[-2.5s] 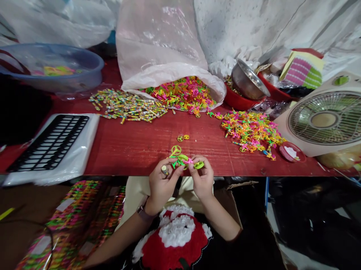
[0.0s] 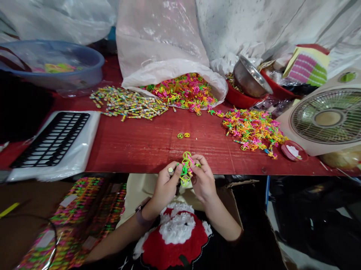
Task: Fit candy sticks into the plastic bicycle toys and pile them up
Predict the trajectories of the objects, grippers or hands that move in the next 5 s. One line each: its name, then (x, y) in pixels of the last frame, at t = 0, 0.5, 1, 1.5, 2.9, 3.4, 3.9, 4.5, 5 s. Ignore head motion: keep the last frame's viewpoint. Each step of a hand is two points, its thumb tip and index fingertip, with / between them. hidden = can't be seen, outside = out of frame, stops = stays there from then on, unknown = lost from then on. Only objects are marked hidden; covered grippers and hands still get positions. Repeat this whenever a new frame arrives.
pink bicycle toy with lime wheels: (191, 163) (192, 165) (192, 165) (192, 170) (195, 175) (196, 166) (195, 178) stops
green bicycle toy with lime wheels: (185, 171) (186, 174) (185, 176) (185, 175) (184, 181) (185, 179) (186, 177) (187, 181) (190, 181)
wrapped candy stick: (171, 170) (172, 174) (168, 175) (169, 178) hidden (181, 183) (174, 208) (170, 212) (176, 208)
left hand: (183, 164)/(184, 173) (184, 167)/(182, 177) (182, 168)/(179, 178) (182, 170)/(180, 178) (177, 181)/(192, 175) (179, 176)/(191, 169) (179, 195)/(192, 190) (182, 195)/(191, 193) (183, 191)/(190, 189)
right hand: (191, 163)/(192, 159) (193, 165)/(193, 156) (190, 169)/(190, 153) (193, 170)/(189, 158) (195, 175)/(185, 169) (198, 166)/(193, 158) (197, 180)/(191, 164) (196, 181)/(185, 170) (197, 178)/(189, 169)

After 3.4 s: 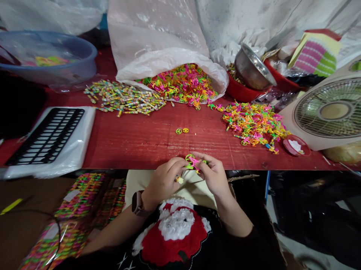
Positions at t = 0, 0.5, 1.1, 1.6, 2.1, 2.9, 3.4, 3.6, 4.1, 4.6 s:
pink bicycle toy with lime wheels: (195, 162) (192, 174) (191, 176) (194, 174) (194, 169) (196, 162) (192, 163) (193, 162) (195, 153) (193, 159)
green bicycle toy with lime wheels: (182, 175) (183, 173) (184, 178) (188, 178) (187, 172) (188, 160) (184, 160) (185, 160) (181, 154) (175, 151)
wrapped candy stick: (179, 179) (170, 206) (166, 210) (173, 205) (171, 195) (173, 188) (169, 179) (170, 178) (166, 166) (170, 161)
left hand: (177, 173)/(189, 165) (176, 192)/(189, 187) (179, 193)/(188, 191) (180, 188)/(188, 186) (180, 182)/(188, 178) (187, 174)/(188, 161) (181, 166)/(183, 160) (182, 166)/(184, 161) (179, 157)/(178, 150) (170, 162)/(176, 163)
right hand: (196, 162)/(191, 153) (194, 177)/(187, 161) (193, 178)/(182, 167) (194, 174)/(186, 166) (194, 172)/(195, 163) (195, 161)/(196, 160) (192, 166)/(193, 163) (193, 161)/(194, 161) (193, 155)/(199, 148) (195, 158)/(200, 151)

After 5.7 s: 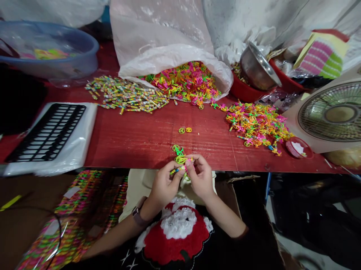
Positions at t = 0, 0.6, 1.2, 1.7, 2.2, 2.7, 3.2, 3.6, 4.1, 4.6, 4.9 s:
green bicycle toy with lime wheels: (178, 151) (178, 151) (182, 149) (182, 152) (180, 152) (189, 149) hidden hidden hidden hidden hidden
wrapped candy stick: hidden hidden (167, 140) (176, 155) (172, 158) (183, 153) hidden hidden hidden hidden hidden
bicycle toy with orange and lime wheels: hidden hidden hidden hidden hidden hidden hidden hidden (187, 109) (188, 111) (185, 121)
left hand: (184, 169)/(185, 169) (145, 123)/(142, 116) (166, 140)/(166, 142) (176, 156)/(177, 156) (175, 157)/(175, 157) (176, 156)/(176, 154) (141, 114)/(139, 111) (139, 110)/(141, 108) (142, 109)/(146, 103) (150, 109)/(147, 109) (150, 117)/(148, 115)
right hand: (187, 162)/(186, 158) (239, 135)/(249, 129) (182, 144)/(185, 143) (185, 147)/(182, 141) (182, 146)/(179, 143) (195, 144)/(192, 139) (199, 116)/(201, 110) (192, 102)/(199, 92) (187, 112)/(191, 107) (187, 115)/(191, 111) (185, 124)/(187, 122)

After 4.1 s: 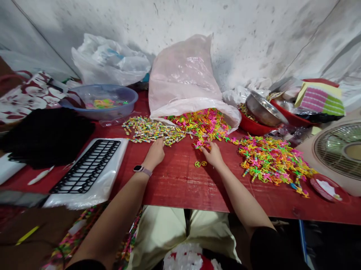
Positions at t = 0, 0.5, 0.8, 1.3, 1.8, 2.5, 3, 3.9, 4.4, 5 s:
bicycle toy with orange and lime wheels: (201, 145) (204, 149) (202, 158) (206, 159) (209, 159) (207, 178) (205, 199) (247, 163) hidden hidden
handful of wrapped candy sticks: hidden hidden hidden (168, 151) (172, 146) (187, 190) (191, 209) (179, 199) (184, 203) (179, 205)
orange bicycle toy with purple wheel: hidden hidden hidden hidden hidden hidden hidden hidden (200, 146) (195, 193)
left hand: (163, 144)/(166, 139) (169, 145)/(166, 144) (169, 151)/(167, 150) (170, 156)/(166, 154) (173, 150)/(172, 145) (192, 190)/(189, 196) (198, 208)/(198, 211) (185, 198)/(185, 191) (191, 200)/(190, 201) (189, 200)/(189, 200)
right hand: (202, 148)/(205, 143) (204, 153)/(206, 149) (202, 162)/(203, 158) (204, 160)/(203, 161) (205, 159)/(204, 160) (208, 176)/(205, 167) (206, 193)/(201, 186) (242, 159)/(248, 153) (198, 149)/(200, 150) (194, 192)/(195, 192)

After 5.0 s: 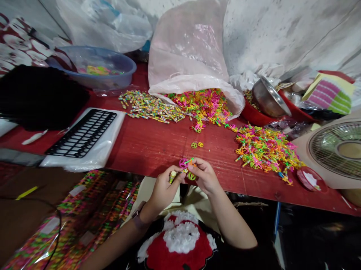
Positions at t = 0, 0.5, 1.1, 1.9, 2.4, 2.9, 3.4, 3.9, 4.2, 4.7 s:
handful of wrapped candy sticks: (173, 176) (175, 176) (174, 173) (173, 171) (173, 176) (172, 178) (176, 179) (168, 173) (163, 169) (165, 171)
bicycle toy with red and lime wheels: hidden hidden hidden (182, 162) (188, 168) (184, 171) (187, 173) (230, 147) hidden hidden
left hand: (183, 173)/(183, 174) (181, 171)/(182, 173) (179, 171)/(181, 161) (182, 167)/(180, 171) (184, 171)/(181, 178) (182, 174)/(184, 172) (186, 177)/(189, 174) unknown
right hand: (188, 166)/(189, 167) (191, 164)/(194, 165) (202, 130)/(196, 125) (183, 157)/(184, 162) (188, 163)/(188, 166) (184, 168)/(186, 171) (188, 171)/(189, 174) (227, 149)/(231, 149) (216, 181)/(212, 178) (184, 188)/(181, 186)

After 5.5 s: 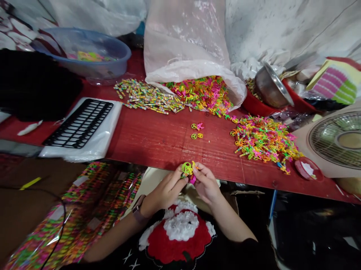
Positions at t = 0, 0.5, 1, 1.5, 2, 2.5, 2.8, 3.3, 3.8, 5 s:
handful of wrapped candy sticks: hidden hidden hidden (187, 169) (200, 150) hidden hidden hidden hidden hidden
yellow bicycle toy with purple wheel: (189, 172) (188, 169) (188, 165) (189, 163) (208, 145) hidden hidden hidden hidden hidden
neon plastic bicycle toy: hidden hidden hidden hidden hidden hidden hidden hidden (200, 109) (203, 120)
left hand: (186, 181)/(191, 175) (186, 174)/(187, 178) (184, 174)/(186, 177) (186, 170)/(188, 173) (186, 159)/(184, 153) (166, 113)/(164, 107) (166, 113)/(164, 110) (162, 115)/(154, 107) (157, 112)/(155, 110) (159, 112)/(156, 112)
right hand: (192, 168)/(191, 170) (191, 165)/(190, 168) (190, 165)/(192, 169) (192, 162)/(193, 167) (215, 145)/(216, 148) (218, 122)/(222, 117) (198, 109)/(200, 100) (193, 113)/(193, 110) (196, 115)/(200, 108) (202, 125)/(206, 123)

